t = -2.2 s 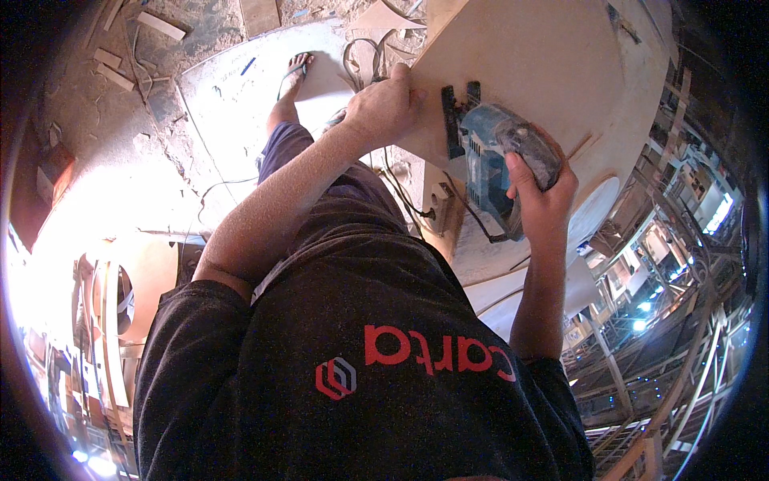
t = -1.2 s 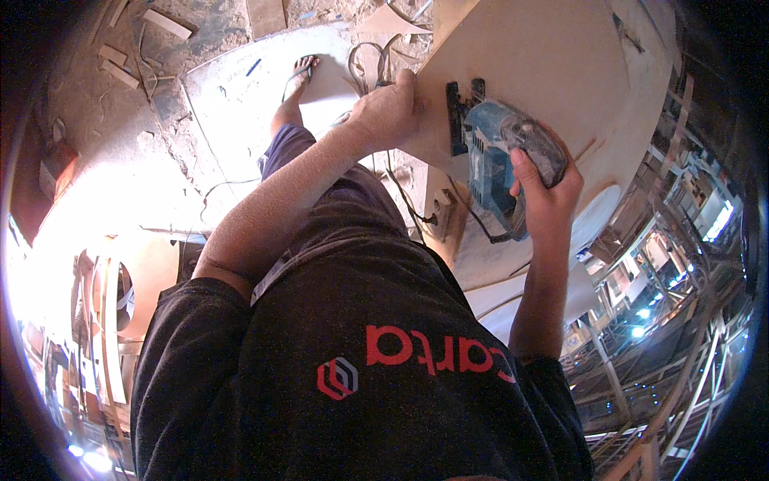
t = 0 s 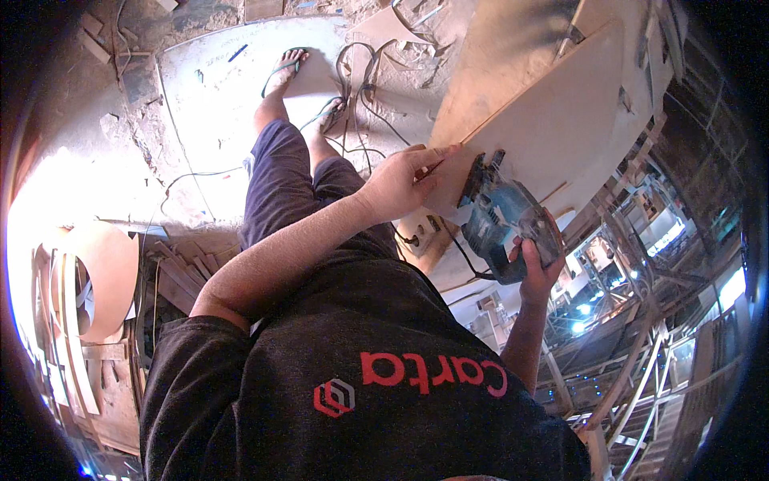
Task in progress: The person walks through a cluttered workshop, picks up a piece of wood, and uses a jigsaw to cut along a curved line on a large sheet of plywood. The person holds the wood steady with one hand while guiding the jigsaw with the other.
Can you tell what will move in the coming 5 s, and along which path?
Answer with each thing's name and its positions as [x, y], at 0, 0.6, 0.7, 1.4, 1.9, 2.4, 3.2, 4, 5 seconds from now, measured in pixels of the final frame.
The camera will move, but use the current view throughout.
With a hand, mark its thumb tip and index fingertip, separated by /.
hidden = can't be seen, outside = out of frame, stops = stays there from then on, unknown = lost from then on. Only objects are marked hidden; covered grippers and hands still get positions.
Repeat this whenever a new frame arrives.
blue corded jigsaw: [505, 224] [507, 220] [507, 219] [508, 216] [510, 212] [513, 208] [518, 201] [526, 197] [524, 191]
large plywood sheet: [550, 138] [546, 136] [547, 134] [549, 128] [553, 123] [555, 121] [560, 112] [566, 104] [573, 100]
left hand: [440, 176]/[454, 145] [455, 137]/[431, 143] [454, 136]/[429, 141] [452, 137]/[426, 144] [453, 137]/[429, 143] [453, 139]/[428, 144] [454, 137]/[431, 144] [458, 137]/[433, 143] [456, 148]/[440, 140]
right hand: [526, 241]/[543, 212] [520, 229]/[536, 201] [518, 227]/[534, 201] [519, 221]/[534, 196] [524, 217]/[537, 192] [529, 211]/[541, 188] [537, 203]/[546, 181] [551, 194]/[547, 190] [556, 182]/[550, 175]

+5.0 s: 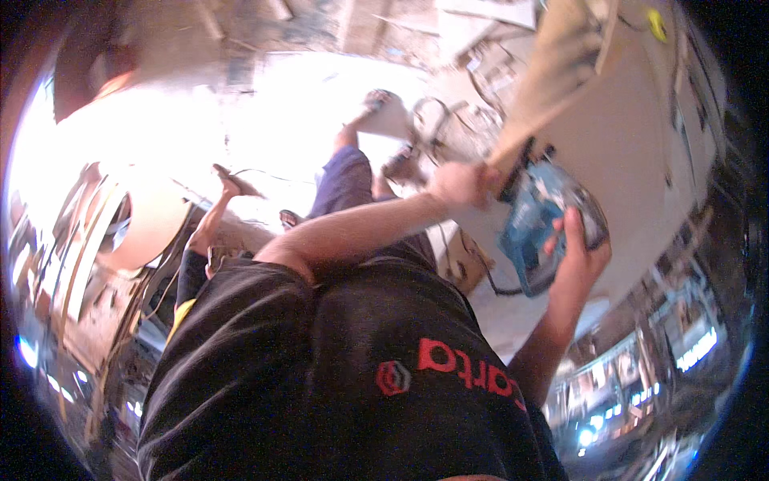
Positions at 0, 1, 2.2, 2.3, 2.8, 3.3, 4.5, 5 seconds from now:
blue corded jigsaw: [543, 219] [538, 233] [527, 246] [528, 245] [530, 244] [532, 241] [534, 232] [534, 232]
large plywood sheet: [601, 150] [595, 146] [587, 175] [586, 173] [585, 175] [585, 172] [593, 168] [592, 169]
left hand: [492, 189]/[479, 182] [482, 196]/[470, 192] [457, 229]/[461, 218] [456, 229]/[458, 219] [458, 236]/[459, 220] [461, 236]/[461, 221] [457, 239]/[455, 225] [473, 235]/[468, 222]
right hand: [573, 208]/[570, 208] [559, 219]/[562, 209] [527, 253]/[550, 232] [527, 252]/[550, 232] [535, 249]/[556, 231] [538, 244]/[556, 228] [543, 232]/[562, 219] [552, 234]/[557, 230]

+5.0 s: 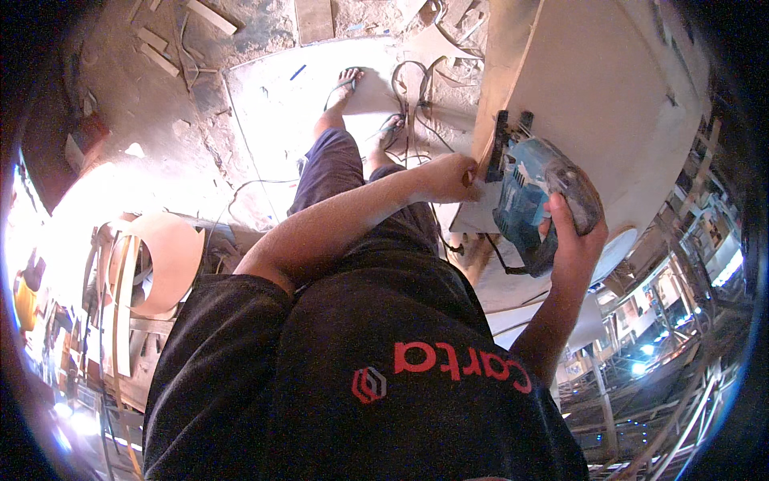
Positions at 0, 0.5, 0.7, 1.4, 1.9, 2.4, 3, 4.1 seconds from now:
blue corded jigsaw: [540, 192] [536, 196] [520, 216] [515, 224] [518, 222] [521, 219] stops
large plywood sheet: [591, 106] [588, 116] [573, 125] [573, 129] [574, 126] [576, 119] [583, 114] [586, 115]
left hand: [480, 200]/[472, 186] [474, 191]/[466, 190] [467, 210]/[460, 206] [462, 215]/[460, 208] [462, 218]/[460, 209] [461, 217]/[460, 207] [463, 217]/[460, 208] [468, 225]/[460, 214]
right hand: [558, 193]/[564, 184] [550, 200]/[560, 181] [524, 230]/[543, 199] [520, 236]/[538, 210] [522, 233]/[541, 206] [527, 229]/[543, 204] [534, 217]/[537, 215] [539, 216]/[540, 217]

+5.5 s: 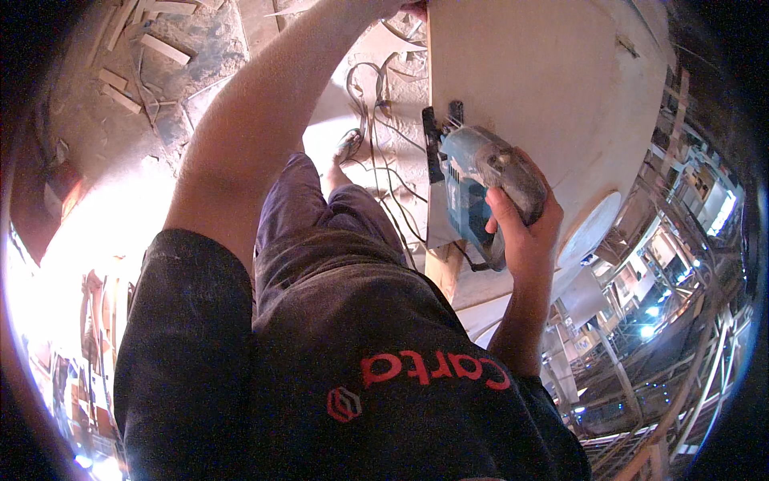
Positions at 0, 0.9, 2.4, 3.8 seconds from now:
blue corded jigsaw: [485, 180] [493, 194] [490, 185] [486, 174]
right hand: [492, 190]/[512, 155] [496, 202]/[514, 171] [499, 190]/[515, 162] [499, 172]/[514, 153]

